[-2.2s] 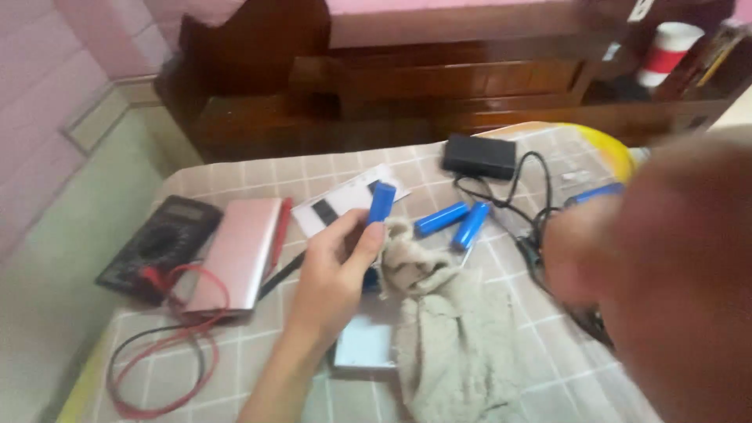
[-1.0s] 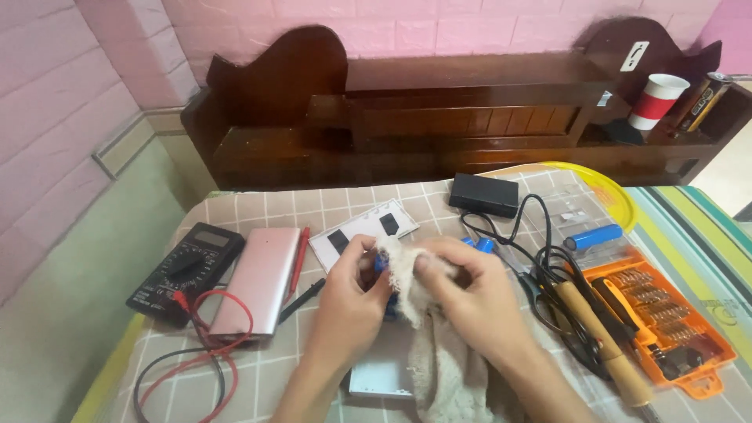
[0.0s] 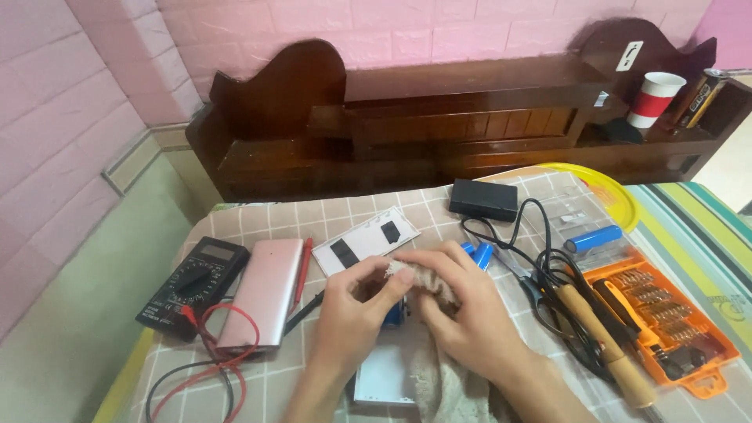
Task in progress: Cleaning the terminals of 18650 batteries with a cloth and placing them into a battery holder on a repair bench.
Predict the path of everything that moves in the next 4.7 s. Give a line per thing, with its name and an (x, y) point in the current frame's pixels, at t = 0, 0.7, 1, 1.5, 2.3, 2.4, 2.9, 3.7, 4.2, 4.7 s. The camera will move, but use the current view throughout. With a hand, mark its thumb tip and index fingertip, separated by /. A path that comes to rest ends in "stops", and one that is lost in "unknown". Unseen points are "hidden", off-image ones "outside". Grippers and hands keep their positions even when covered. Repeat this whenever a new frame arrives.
blue 18650 battery: hidden (402, 273) (400, 268) (403, 273) (397, 267) (396, 266) (392, 263) (396, 266) (391, 283) (389, 266)
beige cleaning cloth: (449, 352) (446, 356) (445, 357) (440, 355) (437, 352) (438, 353) (437, 355) (446, 366) (440, 369) (436, 368)
left hand: (411, 274)/(415, 274) (410, 278)/(417, 270) (411, 274)/(416, 269) (397, 268)/(420, 264) (409, 272)/(403, 288) (389, 259)/(404, 273) (401, 265)/(405, 277) (396, 264)/(404, 264) (387, 255)/(365, 302) (378, 253)/(403, 269)
right hand: (426, 293)/(397, 258) (420, 296)/(423, 278) (412, 293)/(408, 270) (404, 293)/(419, 279) (407, 297)/(403, 273) (414, 295)/(405, 269) (415, 284)/(405, 262) (419, 286)/(407, 266) (405, 300)/(402, 278) (403, 300)/(394, 277)

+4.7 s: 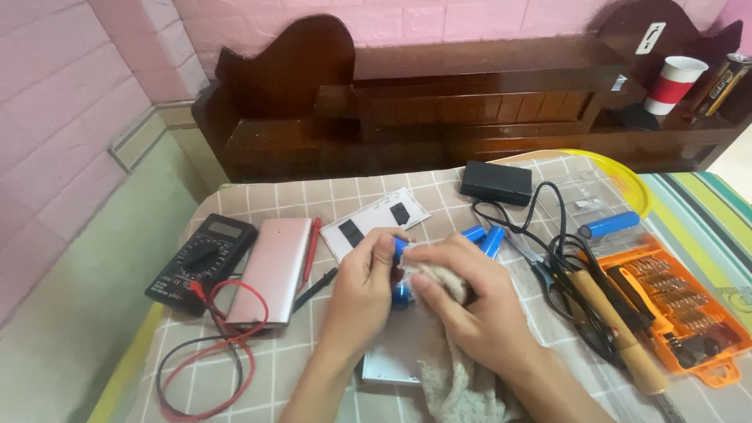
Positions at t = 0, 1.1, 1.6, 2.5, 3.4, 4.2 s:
left hand: (389, 234)/(413, 251) (411, 244)/(405, 250) (401, 237)/(422, 239) (419, 259)/(411, 279) (433, 267)/(422, 248) (419, 251)/(416, 266)
right hand: (415, 281)/(405, 259) (419, 270)/(421, 250) (414, 275)/(426, 246) (440, 257)/(445, 245) (433, 265)/(432, 251) (421, 269)/(419, 247)

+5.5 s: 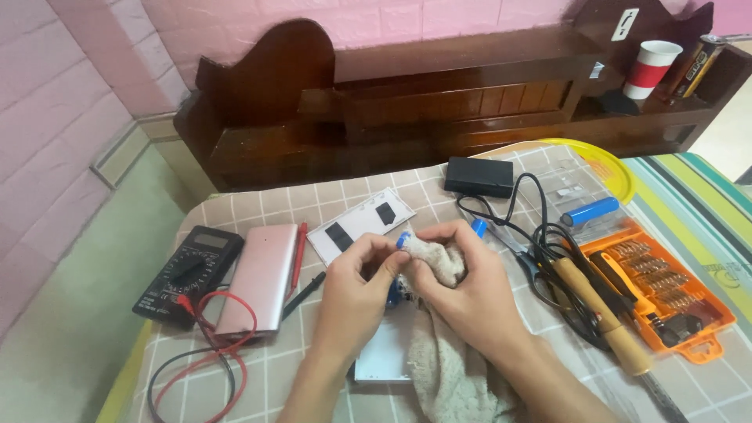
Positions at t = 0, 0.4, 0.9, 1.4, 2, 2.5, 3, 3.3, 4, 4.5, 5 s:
blue 18650 battery: (404, 241) (395, 242) hidden hidden hidden (395, 257) (405, 256) (396, 255) (377, 241) (394, 249) (393, 250)
left hand: (405, 252)/(405, 263) (397, 251)/(398, 257) (384, 243)/(386, 257) (401, 259)/(404, 259) (411, 259)/(415, 245) (410, 264)/(399, 248) (396, 251)/(407, 253) (403, 255)/(396, 264) (360, 231)/(389, 231) (378, 235)/(385, 252) (386, 240)/(401, 245)
right hand: (412, 263)/(420, 243) (409, 263)/(406, 244) (401, 269)/(406, 243) (417, 258)/(428, 255) (440, 262)/(425, 253) (406, 273)/(406, 253) (439, 267)/(433, 253) (432, 255)/(429, 248) (398, 284)/(395, 267) (437, 241)/(424, 240) (427, 245)/(416, 226)

